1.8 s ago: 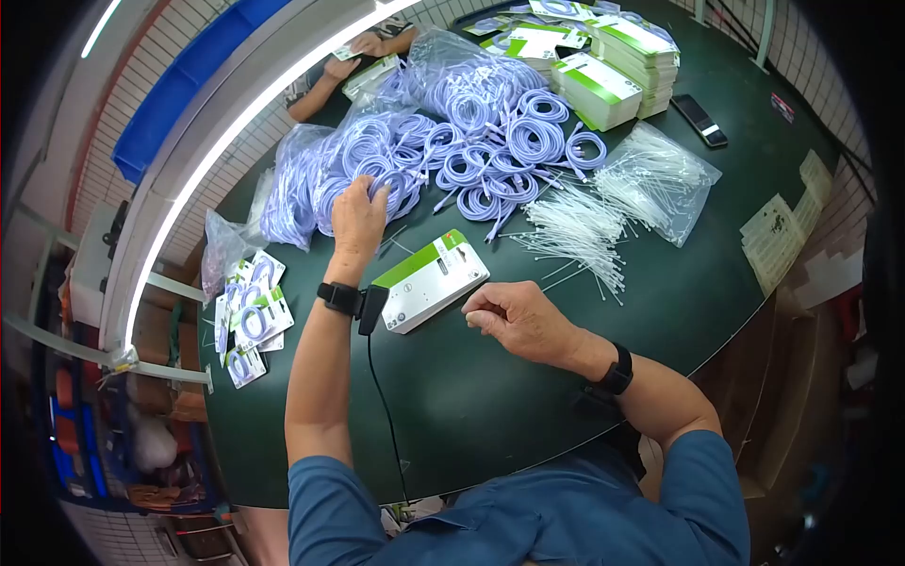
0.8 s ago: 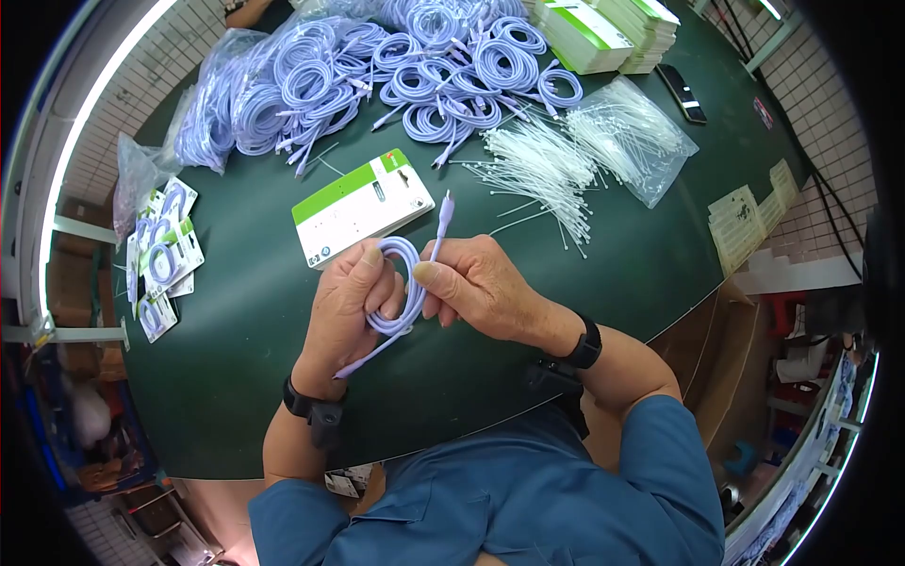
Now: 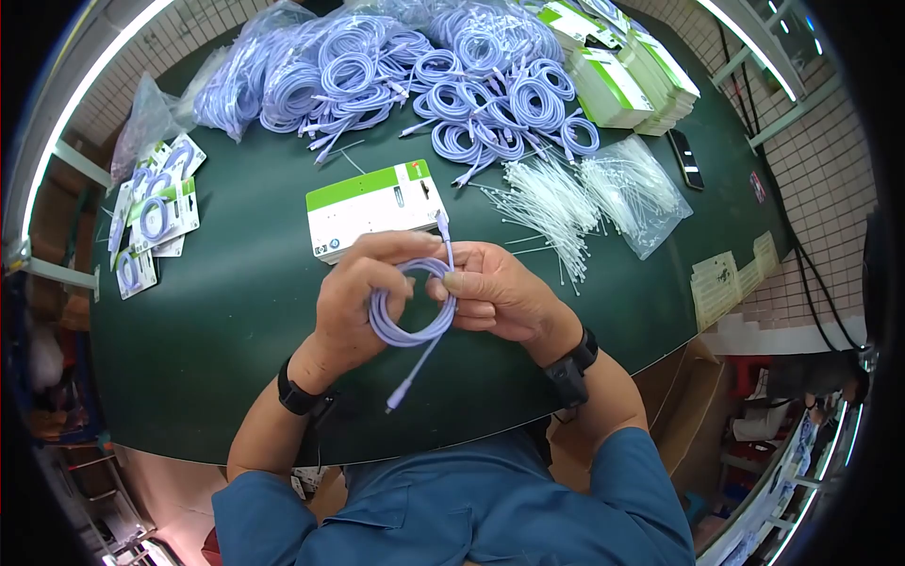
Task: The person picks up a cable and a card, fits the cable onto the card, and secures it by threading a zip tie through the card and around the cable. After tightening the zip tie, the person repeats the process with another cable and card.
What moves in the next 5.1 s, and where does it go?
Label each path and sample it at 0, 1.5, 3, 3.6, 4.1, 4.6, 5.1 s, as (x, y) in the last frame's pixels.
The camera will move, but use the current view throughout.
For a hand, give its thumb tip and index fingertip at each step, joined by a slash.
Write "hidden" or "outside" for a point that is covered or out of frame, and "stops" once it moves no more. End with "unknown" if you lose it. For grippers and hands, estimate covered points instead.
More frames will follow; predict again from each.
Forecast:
coiled lavender USB cable: (412, 301) (414, 325) (420, 260) (396, 258) (400, 285) (414, 251) (472, 194)
green and white packaging card: (375, 207) (375, 207) (375, 207) (375, 207) (375, 207) (375, 207) (393, 201)
left hand: (421, 297)/(404, 307) (403, 317)/(409, 299) (442, 308)/(442, 288) (413, 330)/(424, 319) (398, 347)/(415, 339) (402, 305)/(424, 299) (378, 241)/(376, 167)
right hand: (443, 266)/(412, 260) (412, 331)/(428, 335) (445, 265)/(437, 235) (420, 323)/(400, 290) (431, 343)/(427, 329) (439, 304)/(441, 296) (475, 240)/(488, 228)

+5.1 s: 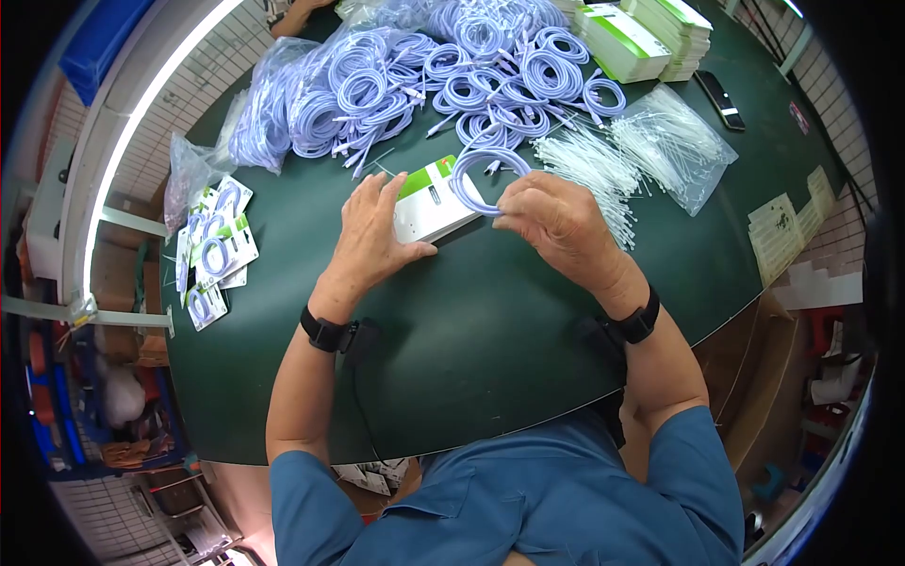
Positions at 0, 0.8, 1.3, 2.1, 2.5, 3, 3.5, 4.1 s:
coiled lavender USB cable: (489, 181) (466, 210) (445, 228) (425, 271) (435, 266) (431, 275) stops
green and white packaging card: (431, 200) (458, 286) (428, 291) (435, 275) (442, 272) (436, 280) stops
left hand: (421, 240)/(403, 173) (431, 297)/(435, 284) (438, 322)/(425, 305) (431, 311)/(443, 289) (443, 306)/(454, 281) (428, 276)/(432, 265) (422, 275)/(430, 270) (427, 280)/(433, 271)
right hand: (503, 225)/(511, 211) (487, 251)/(490, 233) (457, 263)/(460, 248) (457, 308)/(453, 294) (463, 303)/(460, 288) (457, 313)/(448, 298) (455, 316)/(443, 304) (449, 314)/(437, 304)

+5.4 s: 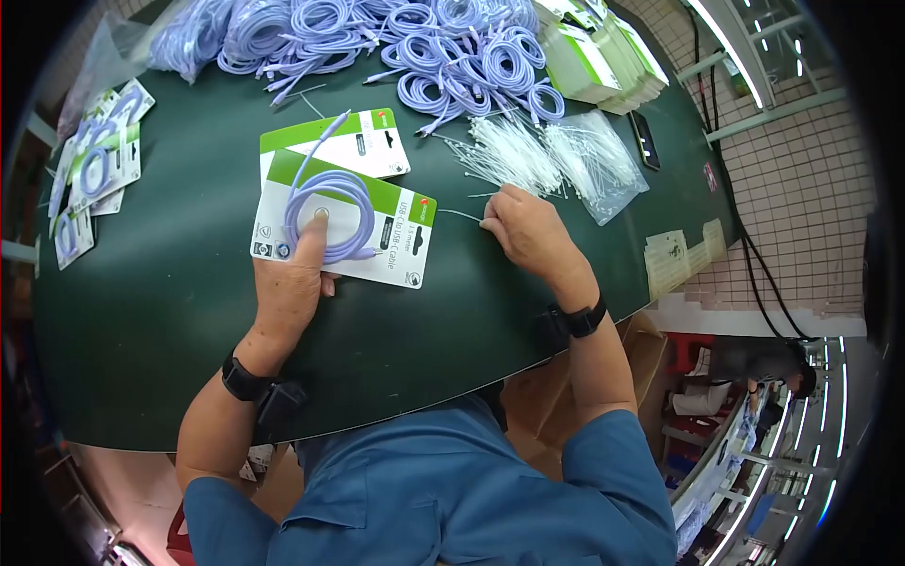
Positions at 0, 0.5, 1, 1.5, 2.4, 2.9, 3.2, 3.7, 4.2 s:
coiled lavender USB cable: (330, 216) (322, 227) (321, 222) (395, 328) (424, 340) (435, 342) (448, 360) (485, 395) (484, 394)
green and white packaging card: (344, 219) (340, 221) (340, 214) (397, 291) (400, 310) (401, 315) (402, 326) (412, 353) (409, 354)
white zip tie: (470, 216) (457, 214) (441, 237) (460, 175) (426, 163) (399, 175) (394, 205) (443, 283) (433, 301)
left hand: (321, 215)/(327, 206) (318, 223)/(313, 210) (314, 218)/(308, 205) (371, 305)/(377, 272) (375, 321)/(395, 292) (374, 324)/(391, 291) (374, 330)/(403, 299) (389, 350)/(417, 327) (386, 350)/(415, 328)
right hand: (484, 221)/(495, 219) (478, 214)/(483, 196) (451, 241)/(461, 231) (466, 132)/(444, 124) (418, 189)/(401, 188) (416, 186)/(414, 188) (408, 207)/(405, 201) (404, 276)/(407, 272) (408, 290)/(405, 288)

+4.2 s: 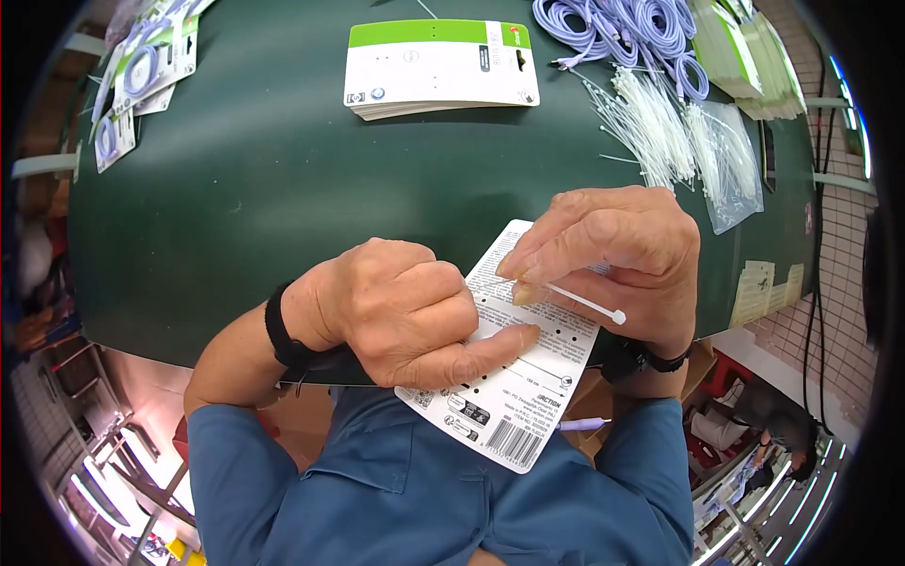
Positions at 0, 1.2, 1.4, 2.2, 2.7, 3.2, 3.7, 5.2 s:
coiled lavender USB cable: (580, 424) (479, 182) (465, 99) (485, 74) (502, 94) (499, 90) (517, 92) (506, 81)
green and white packaging card: (506, 348) (482, 143) (484, 95) (498, 67) (515, 82) (504, 79) (508, 78) (514, 67)
white zip tie: (554, 290) (452, 239) (458, 190) (481, 191) (477, 221) (505, 194) (501, 190) (475, 233)
left hand: (476, 332)/(525, 322) (471, 190)/(473, 164) (461, 97)/(465, 101) (477, 71)/(474, 71) (486, 81)/(485, 72) (479, 80)/(481, 73) (494, 97)/(485, 73) (483, 63)/(467, 40)
right hand: (533, 274)/(536, 276) (642, 145)/(670, 112) (568, 185)/(608, 165) (486, 228)/(483, 227) (507, 181)/(498, 174) (494, 162)/(503, 150) (488, 156)/(502, 151) (467, 229)/(483, 233)

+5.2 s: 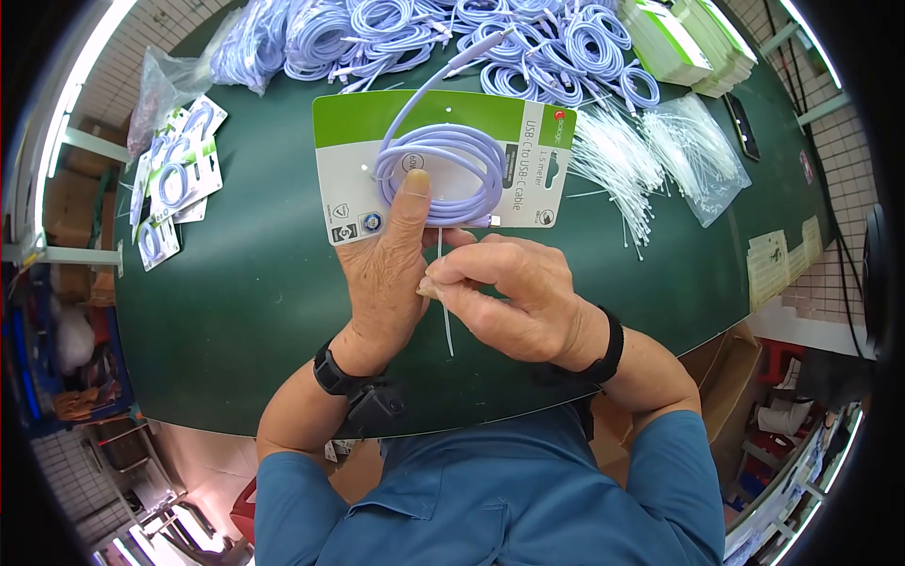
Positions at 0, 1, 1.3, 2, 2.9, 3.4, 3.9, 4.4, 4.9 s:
coiled lavender USB cable: (440, 175) (465, 187) (470, 185) (466, 193) (465, 192) (464, 192) (467, 194) (470, 194) (462, 189)
green and white packaging card: (443, 163) (461, 175) (464, 174) (455, 175) (454, 172) (453, 171) (455, 174) (462, 180) (463, 176)
white zip tie: (443, 290) (486, 170) (483, 184) (466, 249) (467, 257) (464, 253) (461, 257) (459, 250) (453, 240)
left hand: (414, 172)/(410, 150) (446, 194)/(442, 172) (453, 199)/(453, 183) (444, 197)/(436, 178) unknown
right hand: (440, 288)/(443, 289) (480, 207)/(471, 191) (488, 225)/(457, 208) (492, 260)/(466, 256) (494, 279)/(470, 264) (490, 280)/(464, 268) (486, 257)/(469, 247) (479, 246)/(465, 238) (496, 222)/(492, 209)

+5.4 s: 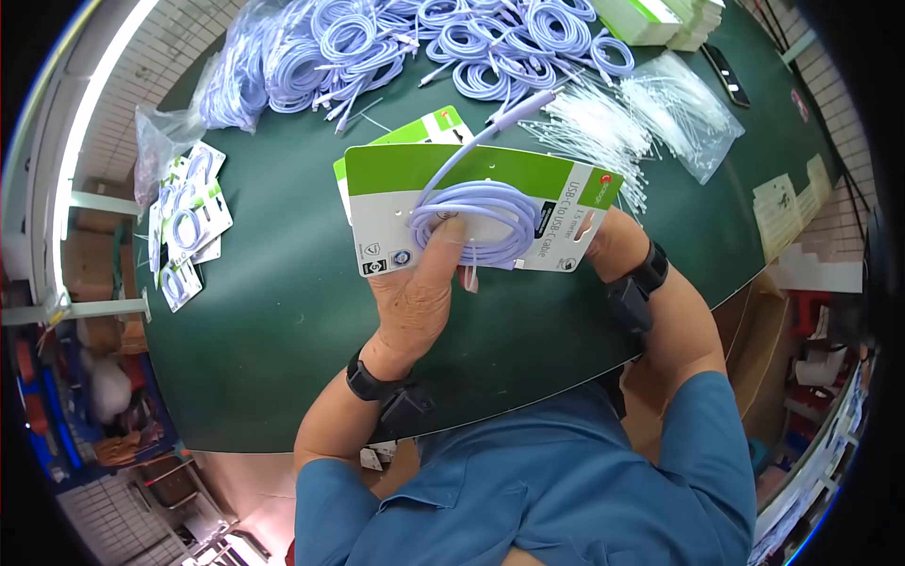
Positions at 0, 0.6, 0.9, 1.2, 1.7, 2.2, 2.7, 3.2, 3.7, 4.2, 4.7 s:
coiled lavender USB cable: (474, 224) (491, 231) (491, 224) (483, 210) (483, 209) (487, 232) (473, 231) (445, 198) (444, 249) (445, 250) (435, 253)
green and white packaging card: (478, 208) (491, 213) (492, 207) (482, 201) (478, 211) (490, 217) (481, 217) (447, 192) (454, 234) (440, 243) (431, 236)
white zip tie: (471, 269) (480, 275) (486, 269) (493, 247) (493, 240) hidden hidden hidden hidden hidden (406, 218)
left hand: (455, 221)/(437, 192) (470, 225)/(453, 199) (468, 221)/(453, 196) (467, 213)/(459, 197) (471, 214)/(467, 196) (489, 236)/(475, 204) (481, 236)/(460, 197) (446, 218)/(422, 186) (420, 251)/(374, 181) (413, 254)/(424, 205) (412, 257)/(410, 242)
right hand: (538, 202)/(505, 192) (533, 224)/(504, 207) (537, 228)/(514, 212) (537, 253)/(510, 228) (526, 232)/(495, 210) (469, 212)/(476, 186) (494, 178)/(506, 171) (504, 170)/(493, 147) (484, 214)/(475, 186) (465, 235)/(452, 214) (461, 240)/(457, 227)

